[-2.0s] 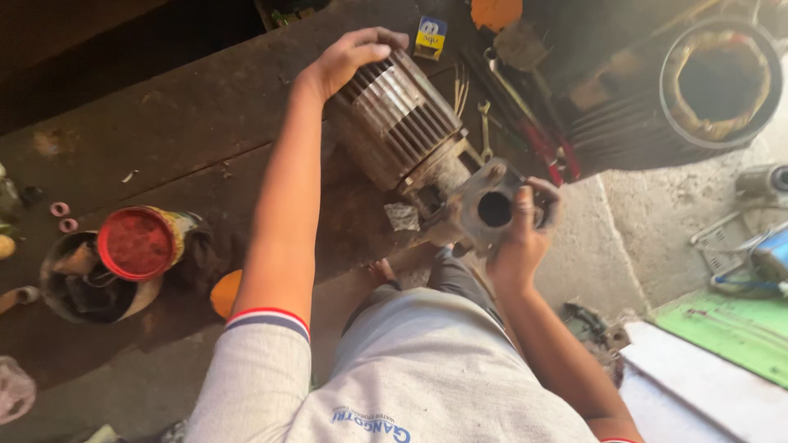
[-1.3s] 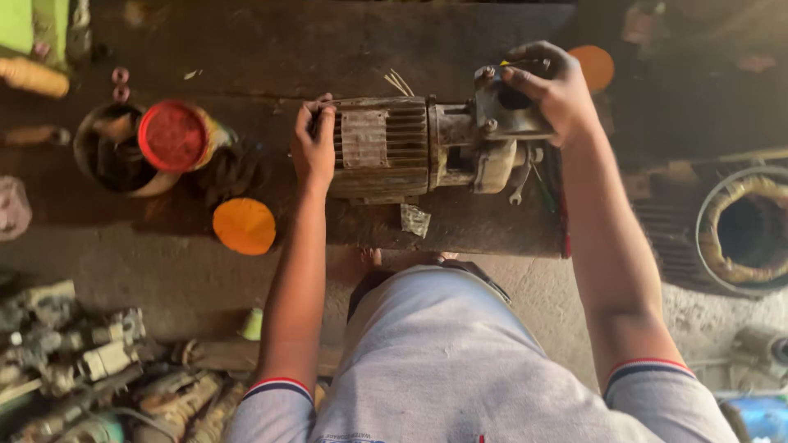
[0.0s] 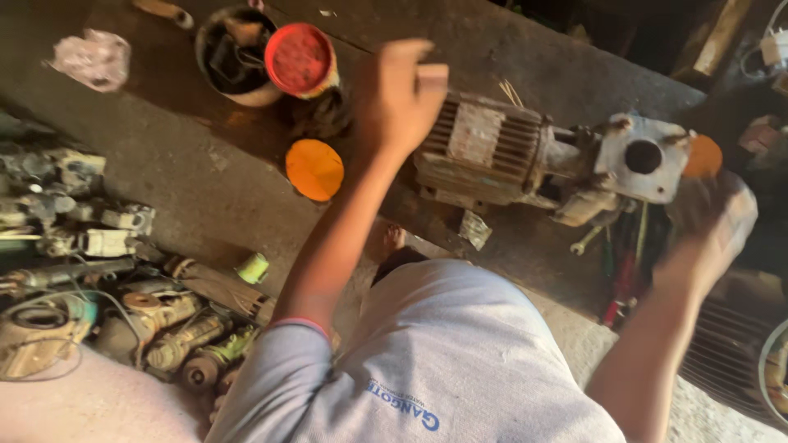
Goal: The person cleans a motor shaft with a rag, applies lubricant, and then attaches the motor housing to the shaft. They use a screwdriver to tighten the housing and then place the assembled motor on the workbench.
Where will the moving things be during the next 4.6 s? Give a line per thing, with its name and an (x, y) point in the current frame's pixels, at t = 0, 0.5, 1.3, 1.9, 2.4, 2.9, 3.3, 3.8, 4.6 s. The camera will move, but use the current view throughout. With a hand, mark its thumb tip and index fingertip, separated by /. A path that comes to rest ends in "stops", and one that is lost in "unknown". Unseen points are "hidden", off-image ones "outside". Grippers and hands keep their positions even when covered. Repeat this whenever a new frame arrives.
grease can with red lid: (304, 63) (328, 52) (343, 45) (355, 39) hidden hidden hidden hidden hidden
round metal bowl-shaped fan cover: (238, 57) (238, 57) (253, 91) (236, 91) (236, 91) (236, 91) (248, 87) (306, 141) (351, 150)
orange round disc: (314, 170) (314, 170) (314, 170) (315, 190) (183, 108) (186, 123) (172, 98) stops
dark dirty rag: (323, 117) (323, 117) (323, 117) (340, 141) (135, 76) (180, 57) stops
left hand: (422, 88)/(411, 69) (327, 65)/(328, 62) (266, 125)/(251, 122) (334, 167)/(321, 142) (143, 71)/(103, 58) (229, 103)/(204, 90) (240, 116)/(216, 93) (285, 174)/(264, 150) (318, 152)/(320, 125)
right hand: (706, 197)/(705, 190) (672, 290)/(643, 276) (593, 256)/(593, 248) (575, 264)/(573, 266) (565, 265)/(566, 265) (559, 268)/(560, 266) (558, 277)/(559, 276) (551, 275)/(556, 271) (534, 274)/(542, 269)

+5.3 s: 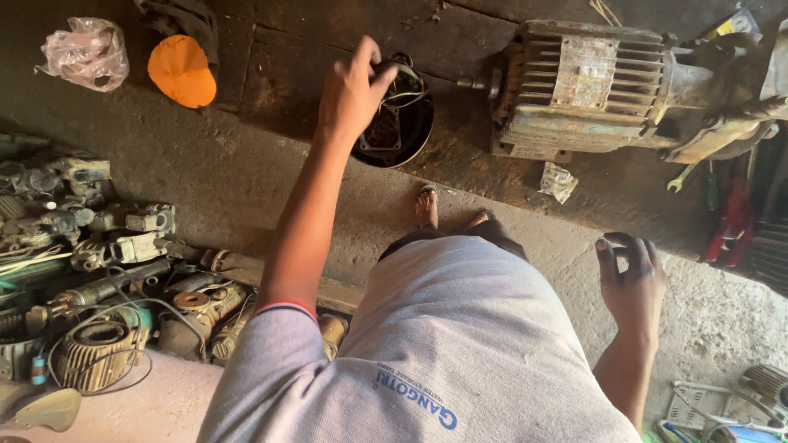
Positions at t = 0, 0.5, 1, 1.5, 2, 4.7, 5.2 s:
finned electric motor with pump housing: (646, 96) (646, 96) (646, 96) (646, 96) (646, 96) (680, 111) (671, 111)
small dark square terminal box: (382, 129) (386, 122) (512, 176) (520, 172) (504, 177) hidden hidden
left hand: (393, 70)/(378, 64) (405, 150)/(360, 109) (474, 206)/(472, 159) (477, 198)/(477, 158) (476, 199)/(467, 170) (723, 75)/(710, 43) unknown
right hand: (601, 242)/(610, 238) (591, 229)/(600, 222) (564, 227)/(570, 216) (502, 188)/(496, 179) (496, 174)/(481, 167) (650, 135)/(647, 132) (651, 129)/(652, 123)

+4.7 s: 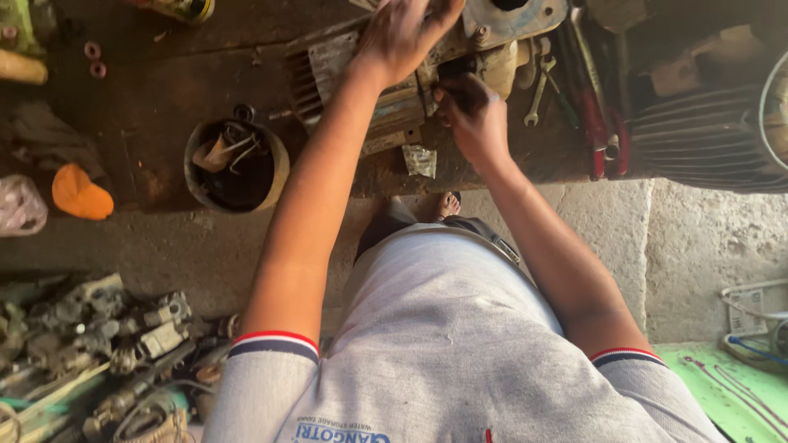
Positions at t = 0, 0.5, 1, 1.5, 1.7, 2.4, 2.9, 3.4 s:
finned electric motor with pump housing: (421, 71) (417, 73) (413, 75) (413, 73) (412, 73) (417, 63) stops
right hand: (440, 92)/(440, 88) (432, 88)/(439, 78) (433, 90)/(432, 102) (431, 90)/(431, 83) (426, 90)/(431, 96) (438, 88)/(440, 94) (443, 79)/(448, 80) (446, 81)/(448, 88)

